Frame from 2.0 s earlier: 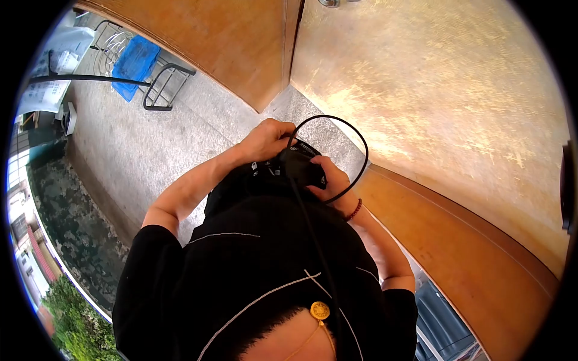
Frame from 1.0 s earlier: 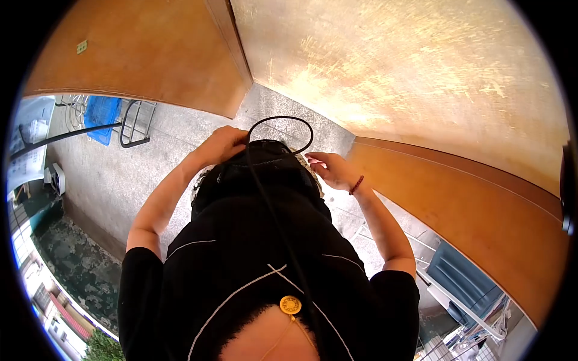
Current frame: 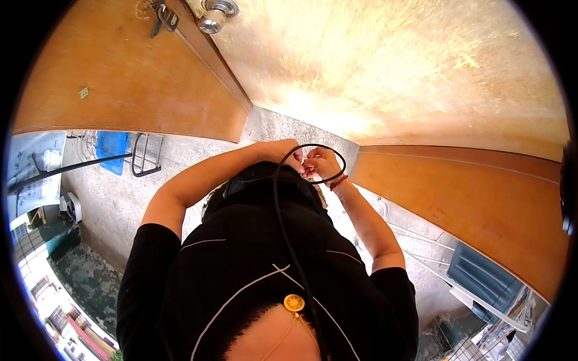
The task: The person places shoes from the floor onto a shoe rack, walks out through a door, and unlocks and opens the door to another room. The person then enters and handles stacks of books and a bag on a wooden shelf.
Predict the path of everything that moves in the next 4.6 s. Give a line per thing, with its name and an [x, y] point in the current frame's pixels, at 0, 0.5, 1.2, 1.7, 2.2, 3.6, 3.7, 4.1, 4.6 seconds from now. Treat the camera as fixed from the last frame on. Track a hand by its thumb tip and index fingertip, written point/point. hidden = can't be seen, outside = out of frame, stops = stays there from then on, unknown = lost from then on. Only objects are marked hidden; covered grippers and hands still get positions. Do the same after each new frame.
worn pale wooden door: [393, 59] [393, 59] [393, 59] [393, 59] [393, 59] outside outside outside outside
left hand: [299, 172]/[294, 167] [300, 154]/[292, 153] outside outside unknown
right hand: [306, 162]/[307, 159] [298, 178]/[306, 176] [249, 18]/[246, 12] outside outside outside outside outside outside

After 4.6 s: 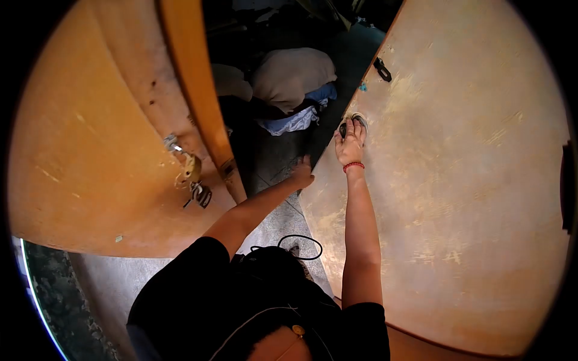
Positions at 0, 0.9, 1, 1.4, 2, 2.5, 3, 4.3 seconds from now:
worn pale wooden door: [456, 185] [442, 204] [442, 212] [425, 195] hidden hidden hidden hidden
left hand: [313, 178]/[305, 155] [290, 140]/[287, 139] [298, 133]/[296, 132] [324, 106]/[323, 105] [321, 80]/[317, 81] [334, 62]/[331, 63] [378, 39]/[372, 36] [399, 24]/[397, 24]
right hand: [337, 134]/[347, 120] [385, 142]/[400, 138] [388, 148]/[402, 144] [396, 143]/[407, 143] [404, 79]/[412, 79] [401, 93]/[404, 98] [415, 87]/[417, 94] [432, 36]/[436, 40]

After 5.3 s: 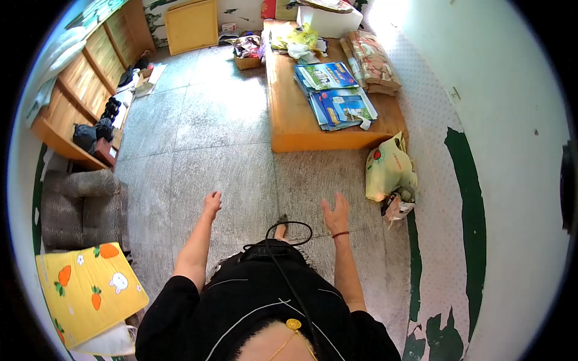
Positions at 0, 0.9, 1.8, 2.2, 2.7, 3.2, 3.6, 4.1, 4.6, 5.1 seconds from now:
left hand: [219, 193]/[218, 194] [176, 148]/[177, 154] [209, 55]/[208, 59] [190, 59]/[188, 66] [201, 31]/[199, 36] [209, 18]/[208, 24] [210, 19]/[211, 23] [199, 25]/[199, 29] [158, 13]/[154, 16] outside
right hand: [324, 202]/[338, 193] [285, 80]/[297, 80] [278, 33]/[287, 34] [272, 12]/[280, 12] outside/[286, 4] [308, 2]/[305, 9] [311, 4]/[311, 5] [289, 10]/[291, 15] outside outside

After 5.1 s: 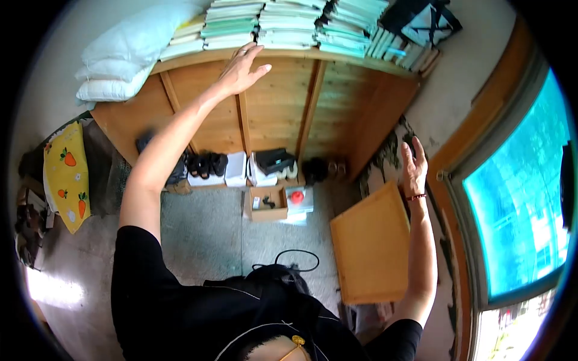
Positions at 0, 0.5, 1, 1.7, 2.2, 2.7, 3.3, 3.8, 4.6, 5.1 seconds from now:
black tote bag with white X logo: [421, 22] [421, 22] [421, 22] [421, 22] [421, 22] [416, 25] [421, 31] [445, 59] [405, 133] [396, 130]
left hand: [268, 65]/[262, 43] [262, 9]/outside outside [247, 0]/outside outside outside outside [321, 1]/outside [376, 129]/[386, 144] [356, 117]/[368, 126]
right hand: [405, 145]/[414, 138] [347, 31]/[359, 29] outside outside [359, 5]/outside [411, 1]/outside [436, 10]/[441, 14] [469, 27]/[470, 26] [442, 98]/[441, 107] [432, 107]/[428, 116]

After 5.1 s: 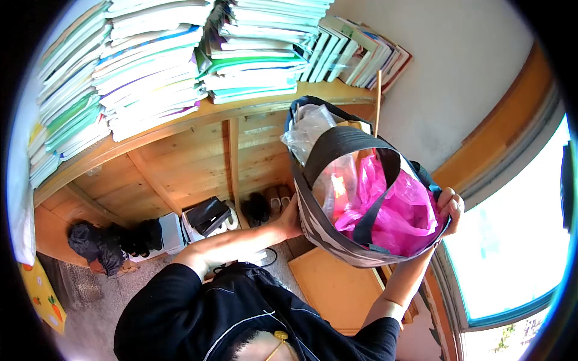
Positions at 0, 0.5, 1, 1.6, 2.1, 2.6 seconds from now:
black tote bag with white X logo: [366, 190] [445, 97] [440, 64] outside [365, 3] hidden
left hand: [299, 187]/[321, 193] [336, 152]/[351, 137] [385, 104]/[401, 117] [367, 41]/[348, 18] [319, 104]/[328, 79] [203, 150]/[204, 128]
right hand: [455, 202]/[444, 214] [521, 148]/[506, 148] unknown

